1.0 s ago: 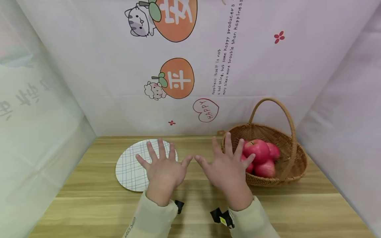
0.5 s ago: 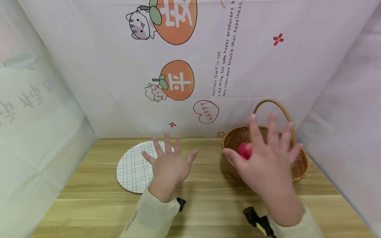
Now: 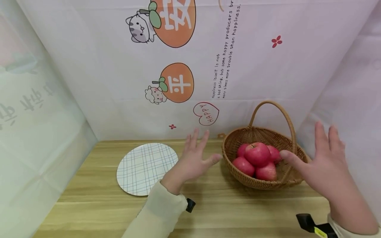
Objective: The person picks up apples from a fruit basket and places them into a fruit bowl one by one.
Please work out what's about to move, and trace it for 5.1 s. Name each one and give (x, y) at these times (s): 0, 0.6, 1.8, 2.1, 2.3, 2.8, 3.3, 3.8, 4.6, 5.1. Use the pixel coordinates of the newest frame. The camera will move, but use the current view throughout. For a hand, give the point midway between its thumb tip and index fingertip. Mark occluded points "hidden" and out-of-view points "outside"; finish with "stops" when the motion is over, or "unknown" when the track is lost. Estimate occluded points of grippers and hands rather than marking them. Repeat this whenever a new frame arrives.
wicker basket with handle: (266, 159) (266, 159) (261, 158) (260, 157) (259, 157) (256, 157) stops
red apple: (257, 154) (257, 154) (257, 154) (257, 154) (257, 154) (257, 154) (257, 154) (257, 154) (239, 154) (239, 154)
left hand: (218, 141) (230, 145) (233, 150) (232, 150) (233, 151) (234, 152) (237, 152) (238, 149) (245, 152) (246, 152)
right hand: (305, 139) (288, 156) (282, 166) (280, 166) (281, 167) (281, 166) stops

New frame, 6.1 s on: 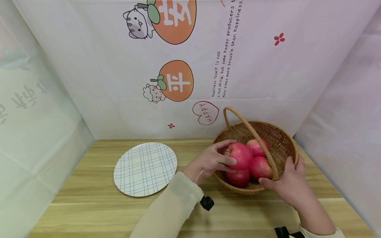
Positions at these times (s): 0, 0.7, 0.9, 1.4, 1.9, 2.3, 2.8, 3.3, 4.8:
red apple: (238, 156) (201, 155) (186, 153) (150, 153) (136, 156) (137, 155) (138, 152) stops
left hand: (241, 152) (203, 151) (189, 150) (155, 149) (142, 151) (143, 149) (143, 144) (134, 144) (161, 132)

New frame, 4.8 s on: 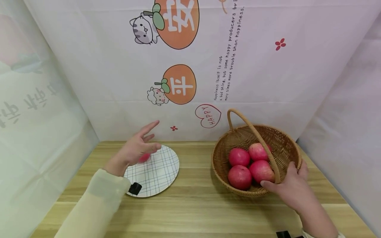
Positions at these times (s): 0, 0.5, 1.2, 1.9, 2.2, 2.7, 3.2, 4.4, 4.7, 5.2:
left hand: (164, 133) (191, 141) (230, 158) (244, 165) (244, 167) (248, 173) (250, 176) (252, 179) (251, 179) (247, 168)

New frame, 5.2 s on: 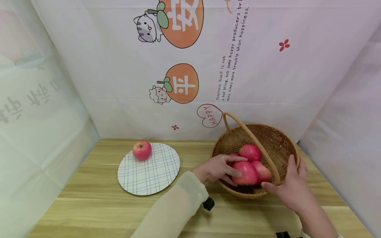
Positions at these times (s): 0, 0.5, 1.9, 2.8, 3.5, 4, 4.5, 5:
red apple: (245, 173) (244, 173) (199, 161) (139, 171) (130, 168) (127, 166) (128, 164) (128, 163)
left hand: (249, 168) (248, 168) (203, 157) (144, 165) (135, 163) (132, 161) (131, 160) (124, 156)

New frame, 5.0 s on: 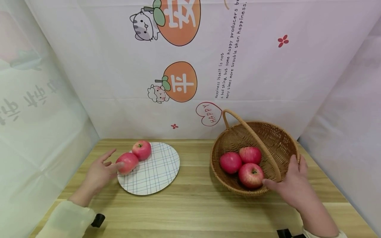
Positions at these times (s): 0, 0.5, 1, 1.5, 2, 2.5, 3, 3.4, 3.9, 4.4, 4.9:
left hand: (124, 156) (125, 153) (166, 164) (205, 167) (226, 162) (236, 163) (247, 165) (249, 165) (253, 165) (259, 168) (260, 172)

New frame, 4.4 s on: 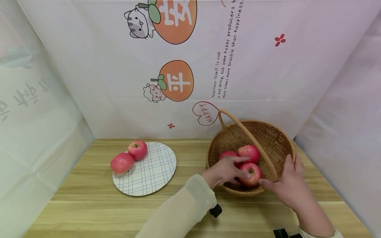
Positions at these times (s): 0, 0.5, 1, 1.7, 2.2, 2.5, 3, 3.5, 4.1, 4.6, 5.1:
red apple: (250, 175) (250, 175) (251, 174) (251, 178) (247, 175) (243, 172) (234, 165) (210, 152) (173, 151) (164, 154) (163, 154)
left hand: (255, 168) (256, 171) (260, 171) (260, 173) (253, 170) (249, 166) (240, 159) (215, 147) (179, 145) (170, 148) (168, 148)

